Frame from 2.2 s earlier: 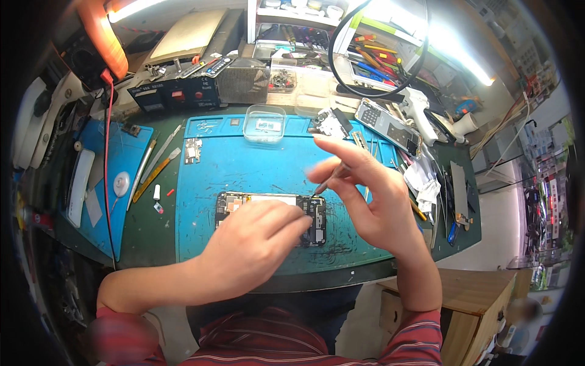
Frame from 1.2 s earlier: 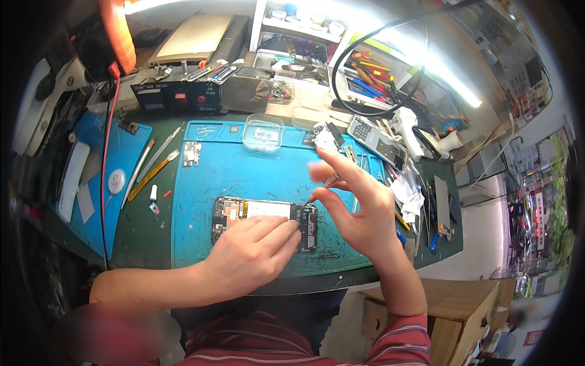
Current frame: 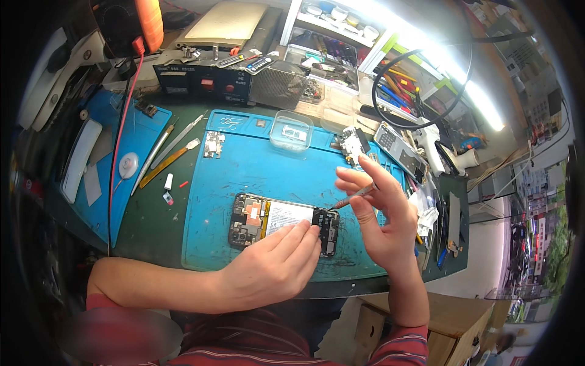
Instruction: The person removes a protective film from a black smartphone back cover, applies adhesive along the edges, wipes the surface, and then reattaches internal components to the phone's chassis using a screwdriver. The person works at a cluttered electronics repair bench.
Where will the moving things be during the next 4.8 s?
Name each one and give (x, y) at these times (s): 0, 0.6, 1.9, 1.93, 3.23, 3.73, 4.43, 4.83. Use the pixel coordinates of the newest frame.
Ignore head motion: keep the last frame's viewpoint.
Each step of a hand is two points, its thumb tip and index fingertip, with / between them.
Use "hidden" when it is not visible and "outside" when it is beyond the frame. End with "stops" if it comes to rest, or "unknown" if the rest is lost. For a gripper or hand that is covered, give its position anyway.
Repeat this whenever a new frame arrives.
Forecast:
copper precision screwdriver: (355, 196) (353, 195) (352, 195) (353, 195) (303, 244) (300, 249) (346, 213) (371, 215)
left hand: (303, 260)/(310, 241) (301, 262)/(310, 241) (299, 260)/(310, 240) (299, 260)/(310, 240) (249, 242)/(261, 216) (248, 240)/(259, 217) (244, 231)/(255, 217) (247, 228)/(257, 215)
right hand: (342, 202)/(353, 164) (343, 198)/(353, 160) (349, 199)/(362, 160) (350, 199)/(362, 160) (297, 233)/(273, 216) (295, 235)/(271, 218) (336, 215)/(333, 194) (372, 181)/(377, 168)

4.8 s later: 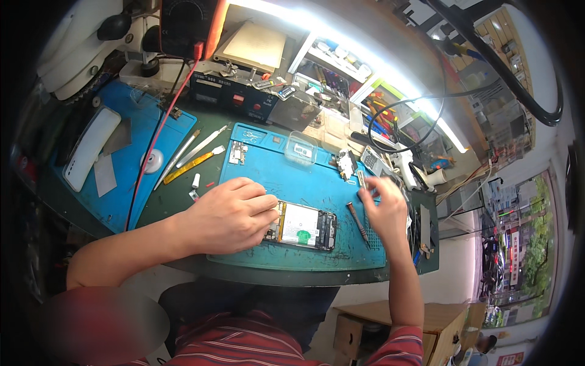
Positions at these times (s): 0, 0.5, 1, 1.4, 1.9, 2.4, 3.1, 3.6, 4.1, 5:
copper precision screwdriver: (358, 224) (358, 224) (358, 224) (358, 224) (358, 224) (358, 224) (358, 224) (358, 224) (358, 224) (370, 203)
black motherboard cover plate: (345, 164) (346, 164) (311, 192) (282, 200) (270, 217) (269, 219) (270, 218) (272, 221) (279, 220) (274, 220)
left hand: (262, 227)/(272, 215) (264, 194)/(275, 170) (270, 182)/(277, 174) (273, 184)/(279, 181) (242, 164)/(259, 153) (253, 200)/(261, 179) (259, 218)/(265, 197) (256, 220)/(265, 212) (251, 225)/(270, 215) (264, 168)/(279, 166)
right hand: (360, 193)/(364, 182) (346, 167)/(347, 141) (322, 208)/(321, 207) (283, 227)/(291, 208) (281, 240)/(278, 204) (278, 243)/(276, 207) (282, 247)/(281, 216) (280, 251)/(278, 221) (379, 211)/(381, 202) (367, 205)/(375, 206)

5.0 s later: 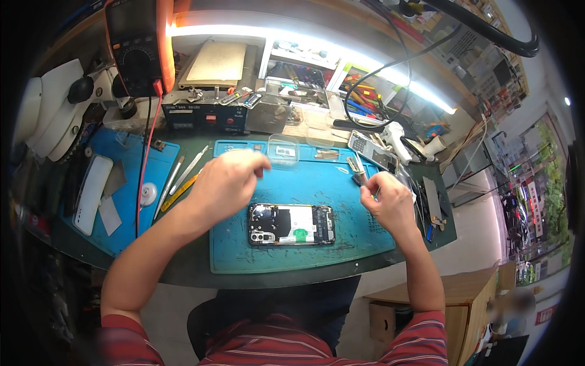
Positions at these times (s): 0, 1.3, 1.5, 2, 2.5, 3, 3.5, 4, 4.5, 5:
copper precision screwdriver: (365, 188) (314, 164) (311, 167) (306, 174) (302, 187) (283, 198) (267, 210) (265, 203) (265, 200) (269, 200)
left hand: (250, 177)/(263, 171) (255, 181)/(264, 168) (270, 193)/(271, 180) (268, 192)/(265, 188) (264, 213)/(269, 205) (251, 219)/(254, 216) (249, 214)/(248, 203) (257, 225)/(248, 210) stops
right hand: (363, 189)/(372, 189) (314, 161)/(321, 136) (312, 165)/(322, 139) (303, 178)/(308, 146) (292, 193)/(300, 153) (272, 206)/(272, 167) (273, 215)/(255, 188) (267, 204)/(246, 174) (266, 204)/(245, 168) (268, 205)/(250, 171)

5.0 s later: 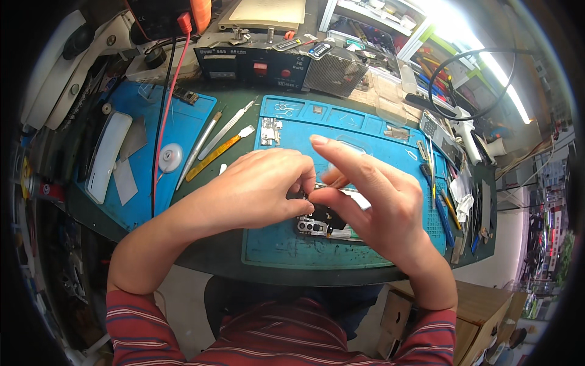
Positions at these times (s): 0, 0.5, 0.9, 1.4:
copper precision screwdriver: (331, 187) (324, 191) (341, 182) (420, 198)
left hand: (307, 207)/(298, 190) (304, 210)/(297, 188) (281, 236)/(302, 213) (286, 239)/(318, 221)
right hand: (328, 191)/(312, 145) (328, 196)/(304, 144) (338, 186)/(331, 131) (399, 198)/(397, 190)

